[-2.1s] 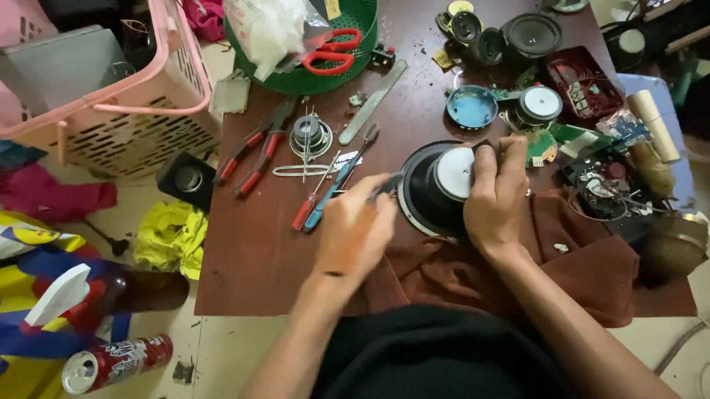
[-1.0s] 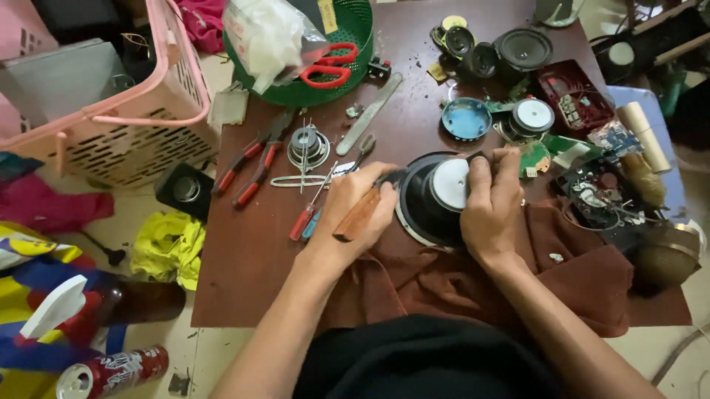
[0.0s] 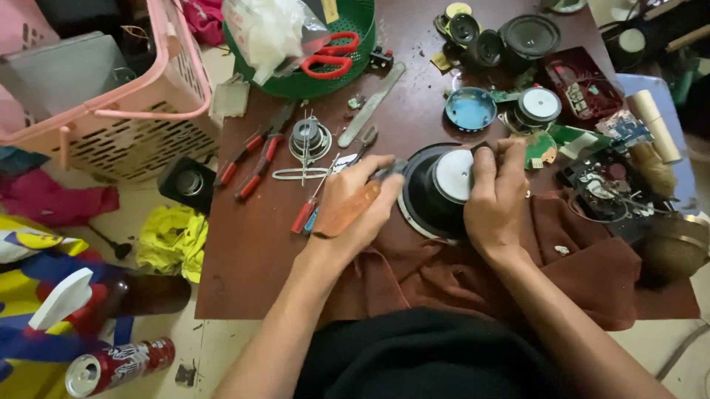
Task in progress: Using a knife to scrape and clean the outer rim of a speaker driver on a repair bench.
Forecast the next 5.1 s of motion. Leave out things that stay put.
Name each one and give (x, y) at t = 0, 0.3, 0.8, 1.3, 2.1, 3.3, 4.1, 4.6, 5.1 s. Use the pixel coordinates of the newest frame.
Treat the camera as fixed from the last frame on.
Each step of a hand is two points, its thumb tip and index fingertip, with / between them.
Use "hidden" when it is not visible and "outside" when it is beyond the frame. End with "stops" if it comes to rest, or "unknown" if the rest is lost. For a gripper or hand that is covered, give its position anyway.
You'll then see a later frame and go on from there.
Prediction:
wooden-handled knife: (366, 196) (379, 226) (374, 237) (383, 250) (375, 243) (370, 243) (378, 244) (371, 238) (380, 245)
left hand: (394, 179)/(399, 163) (399, 188)/(395, 185) (395, 197)/(396, 187) (400, 208)/(403, 197) (394, 202)/(402, 193) stops

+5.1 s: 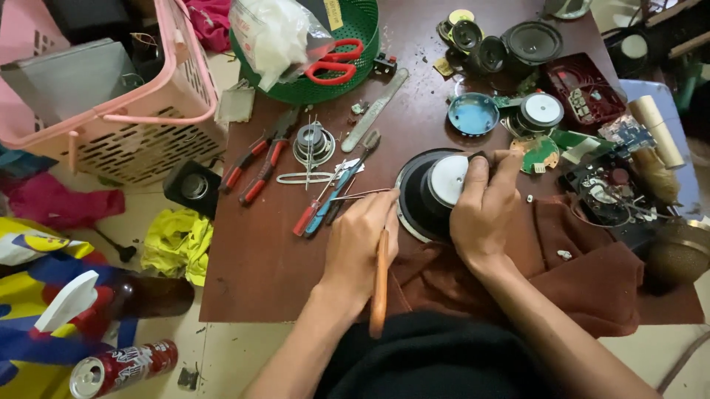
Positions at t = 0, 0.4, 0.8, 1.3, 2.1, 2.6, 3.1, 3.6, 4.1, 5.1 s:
wooden-handled knife: (383, 248) (363, 238) (372, 233) (371, 234) (376, 234) (368, 230) (367, 235) (371, 235) (385, 241) (410, 254)
left hand: (392, 207)/(402, 196) (392, 204)/(403, 200) (397, 198)/(400, 189) (392, 199)/(404, 192) (393, 202)/(405, 197) (393, 202)/(405, 198) (387, 201)/(401, 194) (389, 200)/(402, 191) (392, 205)/(403, 196) (399, 222)/(405, 199)

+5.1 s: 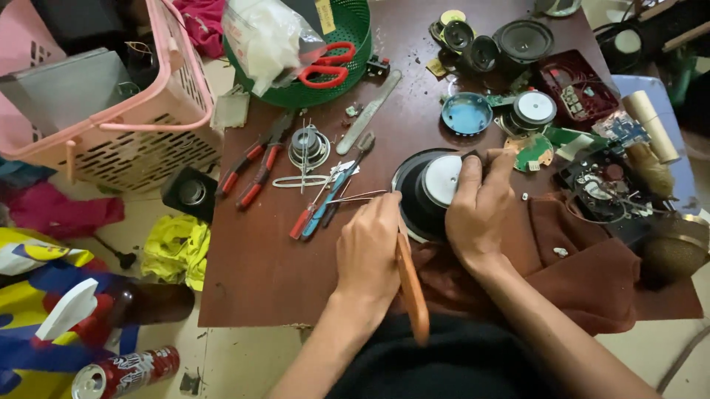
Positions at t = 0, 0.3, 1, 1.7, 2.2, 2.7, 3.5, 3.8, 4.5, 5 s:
wooden-handled knife: (405, 255) (401, 265) (416, 264) (380, 255) (396, 268) (383, 256) (324, 255) (333, 261) (345, 262) (337, 262)
small dark piece of sandpaper: (472, 155) (472, 155) (472, 154) (472, 155) (472, 154) (471, 155) (366, 230) (364, 213) (368, 204) (368, 208)
left hand: (394, 223)/(400, 200) (393, 226)/(400, 207) (405, 241)/(400, 207) (393, 216)/(399, 202) (388, 224)/(395, 207) (397, 219)/(399, 201) (348, 208)/(346, 189) (346, 213)/(344, 188) (358, 216)/(354, 191) (356, 217)/(359, 196)
right hand: (474, 160)/(477, 158) (476, 160)/(477, 157) (475, 161)/(475, 160) (478, 161)/(479, 159) (477, 162)/(476, 160) (477, 161)/(477, 158) (370, 237)/(372, 232) (366, 217)/(368, 209) (369, 214)/(376, 213) (379, 212)/(382, 204)

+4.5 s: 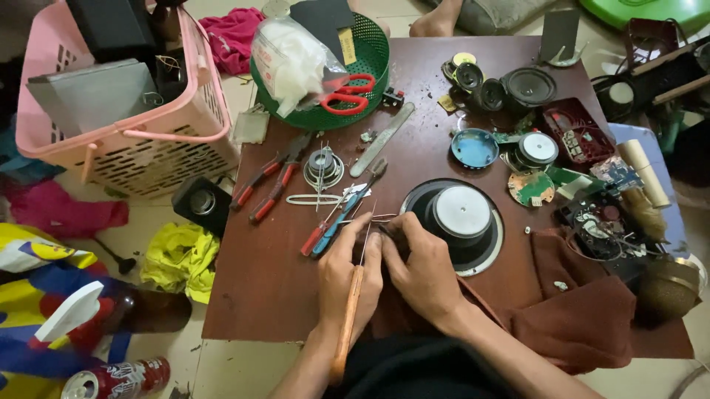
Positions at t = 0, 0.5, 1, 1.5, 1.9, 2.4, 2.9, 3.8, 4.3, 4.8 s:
wooden-handled knife: (356, 283) (349, 283) (324, 269) (304, 234) (289, 247) (297, 249) (308, 247) stops
small dark piece of sandpaper: (383, 227) (383, 232) (387, 231) (386, 248) (367, 248) (367, 243) (398, 249) (486, 225) stops
left hand: (374, 239)/(370, 214) (372, 240)/(376, 220) (376, 233)/(385, 223) (366, 237)/(365, 234) (339, 233)/(337, 243) (303, 213)/(297, 205) (310, 235)/(301, 239) (395, 254)/(393, 256) (392, 247)/(402, 227) (400, 240)/(406, 216)
right hand: (383, 237)/(389, 236) (393, 235)/(396, 228) (393, 239)/(382, 218) (373, 250)/(379, 244) (363, 250)/(367, 244) (357, 240)/(355, 233) (382, 243)/(378, 234) (435, 229)/(488, 217) (436, 227)/(483, 210) (435, 227)/(486, 221)

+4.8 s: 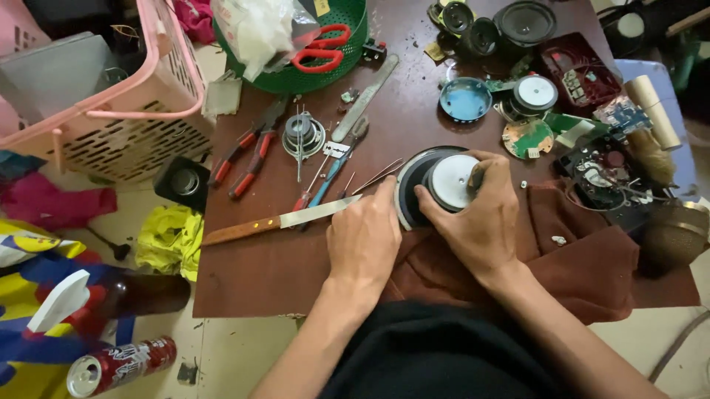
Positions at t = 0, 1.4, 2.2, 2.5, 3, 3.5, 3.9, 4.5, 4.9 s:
left hand: (385, 206)/(392, 179) (388, 201)/(396, 174) (393, 194)/(402, 175) (390, 187)/(400, 172) (390, 197)/(400, 173) (385, 192)/(397, 169) (388, 193)/(402, 167) (392, 184)/(401, 169) (380, 183)/(377, 179)

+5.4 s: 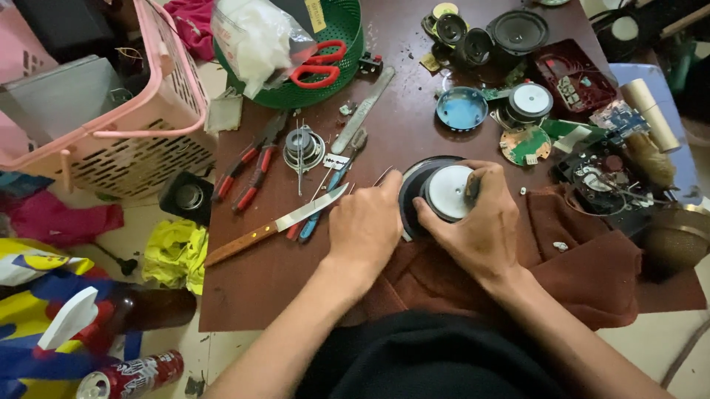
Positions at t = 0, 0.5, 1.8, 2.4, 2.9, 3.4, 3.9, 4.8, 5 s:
small dark piece of sandpaper: (472, 187) (471, 187) (470, 185) (470, 186) (470, 186) (470, 185) (470, 185) (461, 173) (461, 173)
left hand: (388, 201)/(392, 193) (389, 195)/(395, 185) (384, 202)/(397, 178) (384, 200)/(396, 183) (384, 196)/(396, 183) (387, 188)/(397, 179) (383, 189)/(395, 177) (381, 192)/(389, 180) (378, 205)/(385, 178)
right hand: (421, 201)/(473, 190) (421, 203)/(472, 190) (419, 202)/(471, 190) (419, 202)/(470, 189) (418, 201)/(471, 189) (419, 202)/(472, 190) (420, 203)/(471, 189) (420, 203)/(464, 181) (418, 204)/(463, 179)

